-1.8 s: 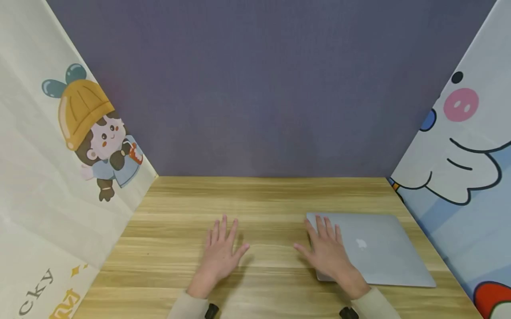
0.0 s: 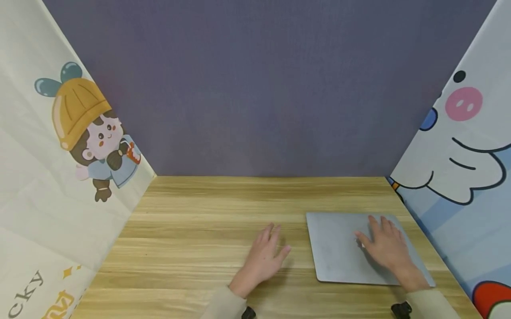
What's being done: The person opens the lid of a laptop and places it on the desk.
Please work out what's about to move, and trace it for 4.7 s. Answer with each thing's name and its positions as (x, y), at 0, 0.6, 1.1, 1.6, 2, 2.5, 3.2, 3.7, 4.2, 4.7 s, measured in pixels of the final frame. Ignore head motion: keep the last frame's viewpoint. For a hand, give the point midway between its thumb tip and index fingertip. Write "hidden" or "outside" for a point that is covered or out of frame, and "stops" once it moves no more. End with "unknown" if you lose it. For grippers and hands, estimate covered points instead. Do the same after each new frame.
silver laptop: (364, 247) (364, 247) (364, 247) (364, 247) (364, 247) (364, 253) (364, 254) (358, 253) (350, 251) (342, 250)
left hand: (287, 237) (297, 240) (305, 238) (311, 241) (318, 242) (322, 243) (328, 249) (320, 248) (312, 247) (305, 245)
right hand: (369, 226) (386, 232) (397, 235) (400, 241) (400, 243) (400, 244) (400, 244) (396, 246) (386, 246) (377, 246)

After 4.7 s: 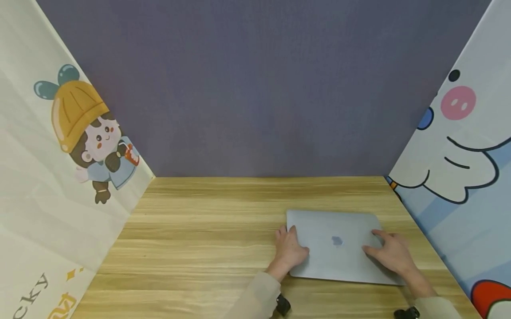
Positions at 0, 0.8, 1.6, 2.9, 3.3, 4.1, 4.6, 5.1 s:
silver laptop: (339, 245) (326, 245) (311, 244) (283, 244) (277, 244) stops
left hand: (303, 242) (290, 241) (275, 240) (249, 240) (242, 240) (241, 240) (242, 240) (241, 246)
right hand: (374, 241) (362, 242) (346, 242) (318, 242) (312, 243) (311, 241) (312, 243) (309, 254)

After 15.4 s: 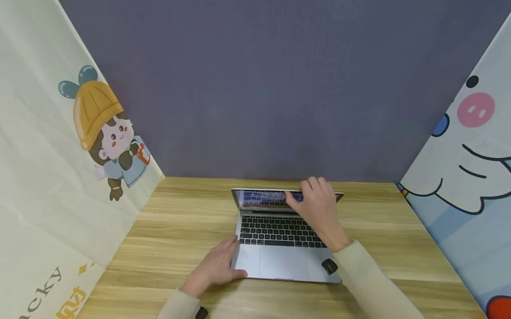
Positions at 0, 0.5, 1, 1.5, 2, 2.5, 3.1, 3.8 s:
silver laptop: (285, 233) (285, 229) (285, 225) (285, 222) stops
right hand: (299, 194) (297, 183) (295, 173) (293, 166) (293, 162) (292, 159) (292, 161) (306, 171)

